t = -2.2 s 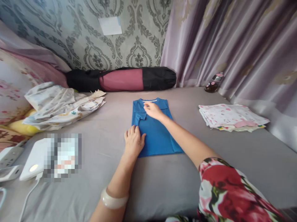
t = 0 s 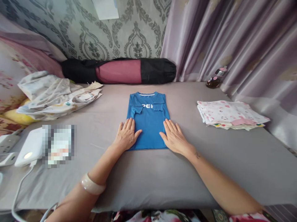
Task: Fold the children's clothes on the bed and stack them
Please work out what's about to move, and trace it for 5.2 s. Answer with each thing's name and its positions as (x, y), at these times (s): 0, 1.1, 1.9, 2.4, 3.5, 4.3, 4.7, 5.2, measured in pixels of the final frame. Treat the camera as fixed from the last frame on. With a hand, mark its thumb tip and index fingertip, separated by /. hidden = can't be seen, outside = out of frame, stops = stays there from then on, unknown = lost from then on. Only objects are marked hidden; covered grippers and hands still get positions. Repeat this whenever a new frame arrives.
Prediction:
left hand: (140, 129)/(135, 121) (137, 112)/(137, 112) (145, 115)/(139, 108) (135, 130)/(131, 121) (133, 150)/(134, 147) (136, 140)/(136, 139) (127, 138)/(130, 135) (129, 129)/(127, 129)
right hand: (161, 132)/(163, 122) (161, 109)/(159, 109) (156, 116)/(159, 108) (159, 130)/(161, 119) (167, 148)/(164, 144) (167, 144)/(163, 139) (171, 138)/(164, 135) (170, 128)/(168, 124)

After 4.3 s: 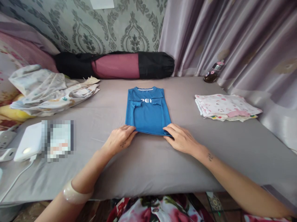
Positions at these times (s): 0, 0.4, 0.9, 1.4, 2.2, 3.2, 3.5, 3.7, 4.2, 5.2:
blue child's T-shirt: (148, 112) (148, 112) (148, 110) (147, 109) (148, 110) (148, 110) (148, 110) (148, 109) (147, 108) (150, 129)
left hand: (136, 133)/(136, 132) (128, 132)/(130, 129) (128, 123)/(127, 123) (126, 123)/(125, 118) (147, 127)/(145, 117) (139, 122)/(138, 114) (142, 124)/(141, 115) (147, 132)/(147, 127) (144, 128)/(145, 126) (123, 150)/(134, 144)
right hand: (167, 136)/(162, 131) (170, 130)/(163, 127) (169, 121)/(167, 118) (172, 121)/(168, 120) (147, 131)/(145, 120) (158, 120)/(159, 111) (157, 121)/(157, 112) (149, 129)/(148, 122) (161, 123)/(154, 122) (188, 147)/(170, 142)

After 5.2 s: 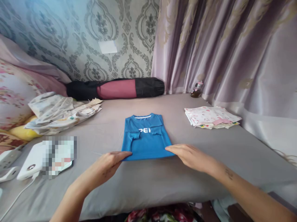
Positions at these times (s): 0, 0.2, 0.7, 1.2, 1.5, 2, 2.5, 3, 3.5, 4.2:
blue child's T-shirt: (146, 138) (145, 135) (145, 127) (144, 125) stops
left hand: (122, 158)/(132, 153) (125, 149)/(125, 151) (126, 120)/(127, 120) (128, 117)/(127, 119) (129, 118)/(127, 120) (129, 117)/(126, 120) (130, 124)/(127, 122) (124, 124)/(123, 124) (127, 128)/(125, 127) (129, 131)/(125, 131)
right hand: (180, 152)/(164, 149) (171, 144)/(166, 144) (161, 118)/(161, 120) (159, 115)/(160, 116) (160, 116)/(161, 117) (160, 115)/(161, 117) (161, 119)/(162, 120) (161, 120)/(162, 120) (164, 122)/(163, 121) (163, 126)/(165, 128)

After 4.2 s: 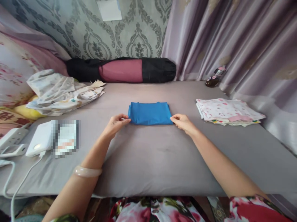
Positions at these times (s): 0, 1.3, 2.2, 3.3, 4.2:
left hand: (132, 120)/(129, 119) (150, 114)/(148, 108) (148, 110)/(148, 105) (144, 110)/(139, 104) (132, 108)/(132, 105)
right hand: (170, 117)/(172, 120) (152, 115)/(150, 108) (150, 112)/(148, 105) (158, 110)/(160, 103) (155, 109)/(158, 103)

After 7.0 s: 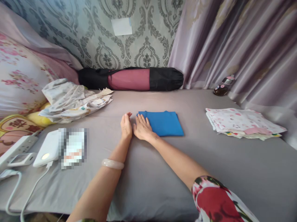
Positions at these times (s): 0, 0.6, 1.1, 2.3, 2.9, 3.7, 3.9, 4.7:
blue child's T-shirt: (159, 123) (159, 123) (159, 123) (159, 124) (159, 125) (163, 104) (162, 107) (159, 123)
left hand: (126, 114)/(131, 113) (144, 123)/(146, 117) (148, 124)/(147, 117) (145, 115)/(144, 115) (146, 116)/(146, 115) (146, 97)/(147, 94) (142, 103)/(146, 101) (147, 126)/(149, 126)
right hand: (136, 123)/(138, 116) (147, 121)/(147, 114) (160, 120)/(162, 113) (169, 116)/(169, 112) (167, 115)/(167, 113) (182, 102)/(176, 99) (183, 107)/(176, 105) (175, 126)/(169, 127)

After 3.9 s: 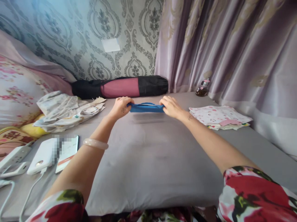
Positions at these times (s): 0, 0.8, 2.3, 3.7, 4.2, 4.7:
blue child's T-shirt: (147, 108) (147, 123) stops
left hand: (130, 107)/(134, 105) (136, 127)/(138, 127) (148, 120)/(145, 114) unknown
right hand: (165, 107)/(160, 106) (161, 125)/(157, 126) (150, 121)/(148, 114) (157, 119)/(159, 113) (156, 119)/(158, 113) (152, 119)/(155, 113)

